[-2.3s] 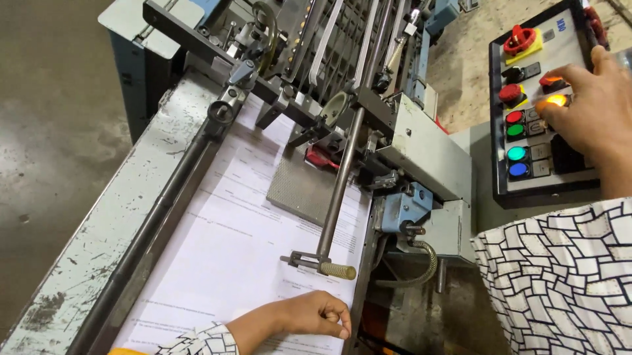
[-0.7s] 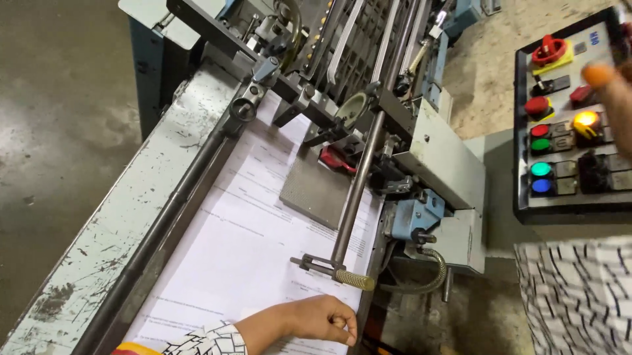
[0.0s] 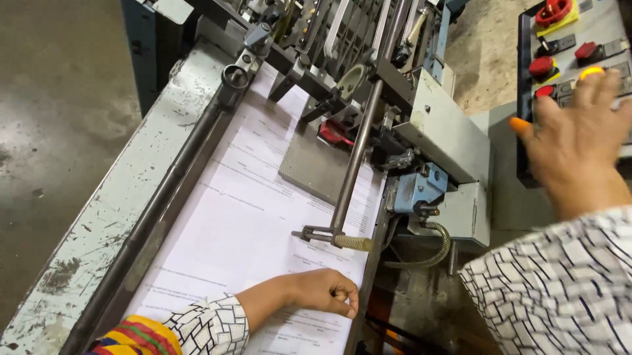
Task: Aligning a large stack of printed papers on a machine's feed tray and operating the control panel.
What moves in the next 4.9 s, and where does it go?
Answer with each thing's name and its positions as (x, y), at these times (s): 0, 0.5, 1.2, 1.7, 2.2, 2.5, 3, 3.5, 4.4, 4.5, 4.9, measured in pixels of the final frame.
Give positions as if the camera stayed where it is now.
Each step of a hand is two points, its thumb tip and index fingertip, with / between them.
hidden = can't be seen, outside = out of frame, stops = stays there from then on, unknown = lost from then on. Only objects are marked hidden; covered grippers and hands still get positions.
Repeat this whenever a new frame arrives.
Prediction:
left hand: (353, 316)/(353, 314) (352, 311)/(355, 315) (251, 348)/(277, 322) outside outside outside outside outside outside outside outside
right hand: (518, 124)/(545, 110) (425, 226)/(445, 199) outside outside outside outside outside outside outside outside outside

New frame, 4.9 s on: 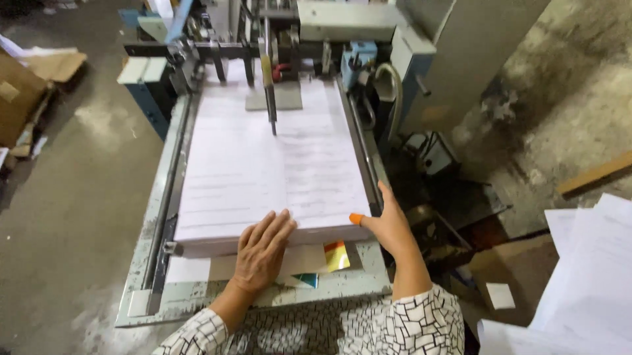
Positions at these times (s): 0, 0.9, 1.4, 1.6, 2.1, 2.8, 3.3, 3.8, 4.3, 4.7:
left hand: (282, 239)/(292, 220) (307, 250)/(316, 222) (299, 248)/(314, 222) (299, 245)/(311, 224) (293, 239)/(306, 222) (290, 241)/(300, 224) (288, 242)/(298, 225) (286, 244)/(301, 224) (293, 242)/(308, 223) (293, 242)/(308, 225)
right hand: (352, 215)/(382, 181) (344, 211)/(383, 189) (382, 210)/(399, 196) (424, 208)/(417, 206) (401, 230)/(405, 222) (405, 233)/(409, 222) (408, 229)/(412, 221) (425, 220)/(423, 216) (426, 220)/(422, 217) (432, 233)/(423, 228)

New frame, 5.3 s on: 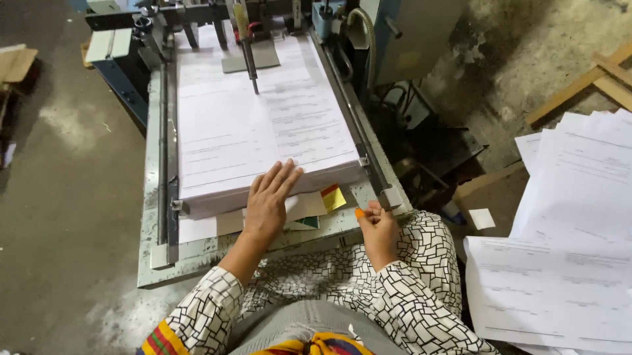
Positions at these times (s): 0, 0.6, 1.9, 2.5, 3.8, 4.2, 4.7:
bunch of yellow, red and white card scraps: (318, 203) (306, 205) (307, 208) (292, 206) (304, 208) stops
left hand: (285, 197)/(301, 172) (280, 222)/(300, 175) (305, 198)/(299, 168) (294, 200)/(296, 168) (295, 192)/(295, 168) stops
right hand: (362, 215)/(369, 207) (304, 216)/(334, 189) (309, 213)/(317, 192) (294, 200)/(291, 193) (320, 197)/(315, 195) stops

